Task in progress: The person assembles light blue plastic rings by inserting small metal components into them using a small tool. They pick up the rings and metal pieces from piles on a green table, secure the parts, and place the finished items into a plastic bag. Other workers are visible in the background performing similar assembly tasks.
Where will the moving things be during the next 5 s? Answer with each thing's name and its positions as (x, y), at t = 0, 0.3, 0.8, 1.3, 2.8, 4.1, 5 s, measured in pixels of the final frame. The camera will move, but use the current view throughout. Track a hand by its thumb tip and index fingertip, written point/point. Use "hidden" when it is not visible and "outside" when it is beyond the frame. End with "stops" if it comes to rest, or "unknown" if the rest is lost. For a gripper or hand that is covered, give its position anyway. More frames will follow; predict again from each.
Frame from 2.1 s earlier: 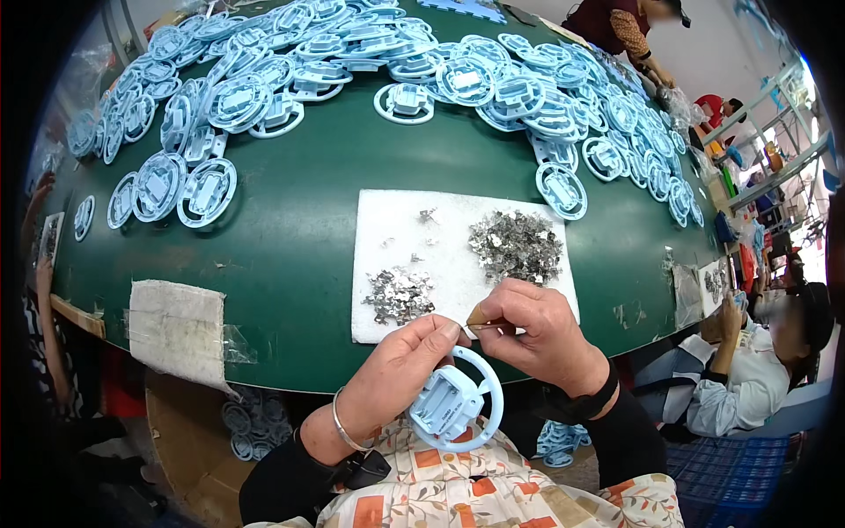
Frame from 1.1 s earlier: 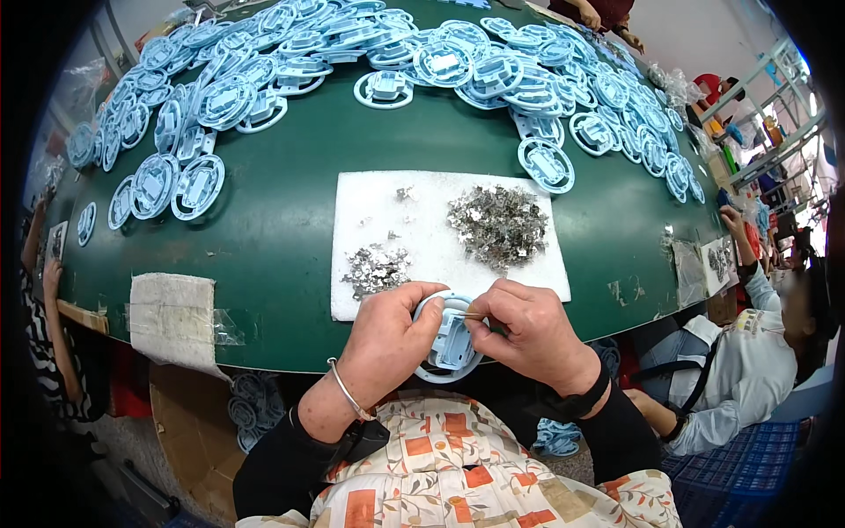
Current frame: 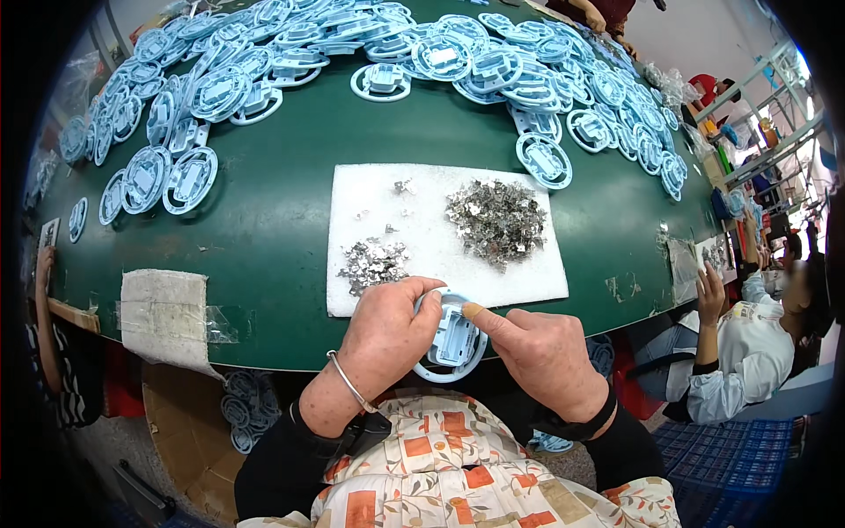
light blue plastic ring: (448, 337) (449, 338) (445, 336) (469, 352) (211, 418) hidden hidden
light blue plastic ring: (380, 81) (380, 81) (380, 81) (380, 81) (380, 81) (380, 81) (342, 86)
thin metal hand tool: hidden hidden hidden (503, 299) (551, 280) (525, 302) (552, 308)
left hand: (437, 294)/(437, 287) (436, 295)/(437, 288) (432, 294)/(433, 285) (445, 318)/(459, 293) (187, 428)/(194, 433) (354, 133)/(338, 94) (361, 120)/(343, 68)
right hand: (505, 338)/(478, 308) (509, 336)/(477, 309) (493, 342)/(477, 318) (502, 321)/(488, 318) (542, 291)/(523, 286) (520, 307)/(509, 298) (540, 317)/(528, 304)

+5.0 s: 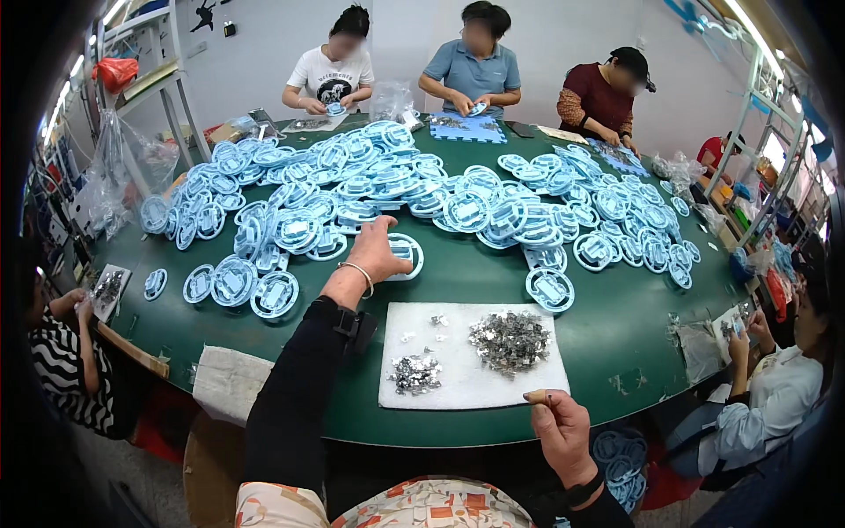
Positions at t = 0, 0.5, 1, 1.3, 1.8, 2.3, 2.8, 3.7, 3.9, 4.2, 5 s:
light blue plastic ring: (397, 256) (514, 361) (497, 395) (474, 438) (450, 447) (451, 452) (453, 453) (453, 418) (450, 411) (449, 415) (459, 423)
thin metal hand tool: (548, 400) (550, 372) (539, 387) (505, 423) (466, 340) (456, 314) (460, 320) (488, 360) (501, 347) (494, 354) (491, 393)
small metal contact: hidden hidden hidden hidden hidden hidden hidden (464, 371) (457, 361) (462, 368) (475, 388)
left hand: (412, 266)/(397, 223) (493, 387)/(502, 315) (472, 377)/(474, 355) (474, 431)/(478, 426) (454, 424)/(471, 422) (457, 426)/(470, 428) (459, 425)/(471, 427) (459, 376)/(470, 380) (450, 370)/(461, 374) (452, 375)/(466, 382) (465, 390)/(473, 393)
right hand: (537, 407)/(530, 399) (527, 382)/(516, 366) (518, 403)/(507, 401) (496, 429)/(490, 421) (466, 350)/(467, 342) (464, 320)/(457, 312) (462, 331)/(461, 326) (469, 368)/(467, 360) (475, 361)/(472, 354) (477, 368)/(474, 360) (489, 388)/(492, 391)

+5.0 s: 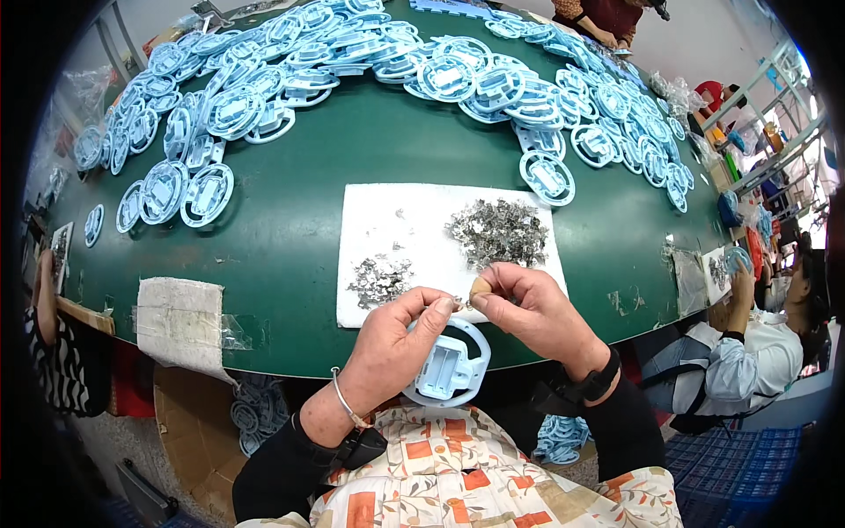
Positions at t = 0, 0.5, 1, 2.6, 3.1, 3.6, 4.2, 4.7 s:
light blue plastic ring: (445, 363) (446, 358) (443, 353) (418, 323) (418, 323) (475, 367) (455, 359) (456, 347)
thin metal hand tool: (480, 309) (477, 344) (470, 322) (478, 339) (454, 382) hidden hidden (523, 282)
left hand: (445, 306)/(453, 308) (442, 309)/(455, 307) (447, 328)/(447, 309) (421, 294)/(456, 290) (411, 291)/(444, 282) (474, 344)/(474, 340) (445, 322)/(455, 334) (437, 312)/(445, 312)
right hand: (477, 303)/(480, 306) (475, 340)/(481, 331) (478, 335)/(481, 320) (480, 348)/(467, 301) (451, 382)/(439, 337) (511, 359)/(503, 353) (511, 291)/(515, 289) (517, 307)/(520, 303)

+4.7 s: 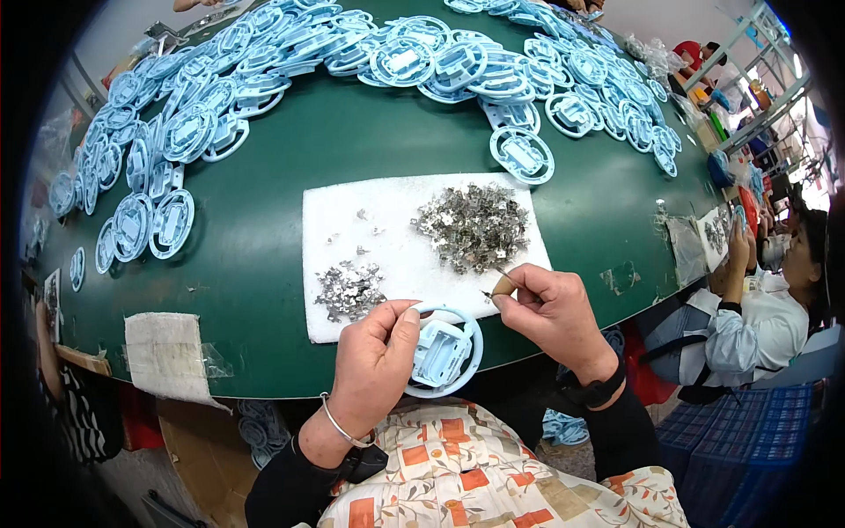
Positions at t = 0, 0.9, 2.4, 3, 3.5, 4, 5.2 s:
light blue plastic ring: (438, 351) (440, 351) (442, 363) (394, 345) (426, 397) (418, 396) (415, 355)
thin metal hand tool: (504, 275) (458, 305) (473, 303) (469, 314) (476, 319) (397, 277) (468, 298)
left hand: (413, 317)/(424, 315) (428, 315)/(430, 310) (439, 340)/(442, 298) (382, 317)/(437, 317) (408, 356)/(440, 346) (403, 369)/(416, 340) (404, 317)/(414, 310)
right hand: (501, 303)/(504, 298) (467, 328)/(478, 321) (468, 328)/(467, 349) (446, 342)/(449, 304) (455, 351)/(447, 333) (402, 288)/(399, 273) (452, 324)/(456, 317)

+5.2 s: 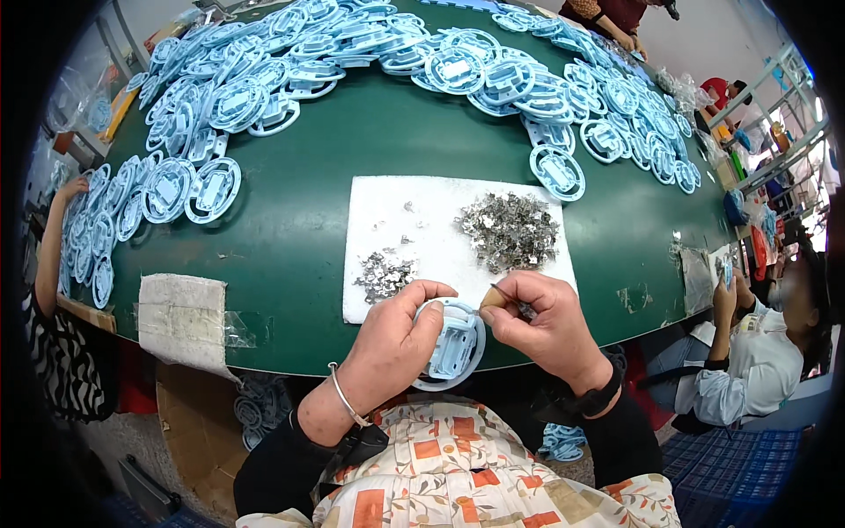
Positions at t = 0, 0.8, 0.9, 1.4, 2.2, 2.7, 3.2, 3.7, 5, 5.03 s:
light blue plastic ring: (445, 345) (448, 347) (448, 346) (450, 347) (465, 355) (483, 359) (435, 326) (460, 333) stops
left hand: (440, 306)/(448, 302) (440, 302)/(446, 298) (439, 301)/(445, 299) (438, 302)/(444, 300) (448, 307)/(467, 303) (459, 337)/(476, 300) (437, 304)/(482, 299) (450, 325)/(444, 275) (454, 327)/(450, 280) (454, 325)/(449, 280)
right hand: (486, 317)/(490, 311) (490, 334)/(479, 306) (495, 342)/(479, 309) (502, 355)/(479, 325) (502, 323)/(489, 309) (513, 319)/(493, 311) (518, 318)/(502, 307) (510, 328)/(503, 303) (507, 337)/(503, 322) (506, 337)/(503, 323)

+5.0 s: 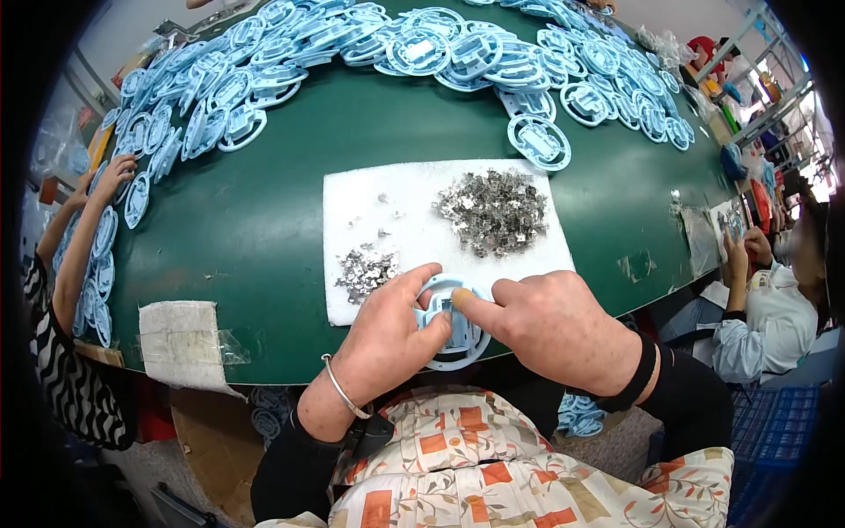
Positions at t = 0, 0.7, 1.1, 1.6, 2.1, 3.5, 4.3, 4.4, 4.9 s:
light blue plastic ring: (449, 323) (436, 326) (450, 331) (352, 380) (249, 431) hidden hidden hidden hidden
thin metal hand tool: hidden (533, 265) (508, 267) (552, 257) (547, 244) (596, 246) (461, 286) (478, 290) hidden
left hand: (444, 318)/(435, 270) (440, 298)/(470, 285) (454, 316)/(487, 308) (334, 391)/(418, 341) (232, 432)/(230, 426) (412, 202)/(413, 195) (360, 213)/(372, 219) (357, 210)/(369, 216) (340, 207)/(342, 210)
right hand: (499, 325)/(493, 311) (518, 292)/(505, 283) (478, 313)/(480, 288) (536, 268)/(509, 269) (545, 257)/(536, 253) (590, 257)/(584, 252) (479, 287)/(484, 279) (503, 290)/(508, 281) unknown

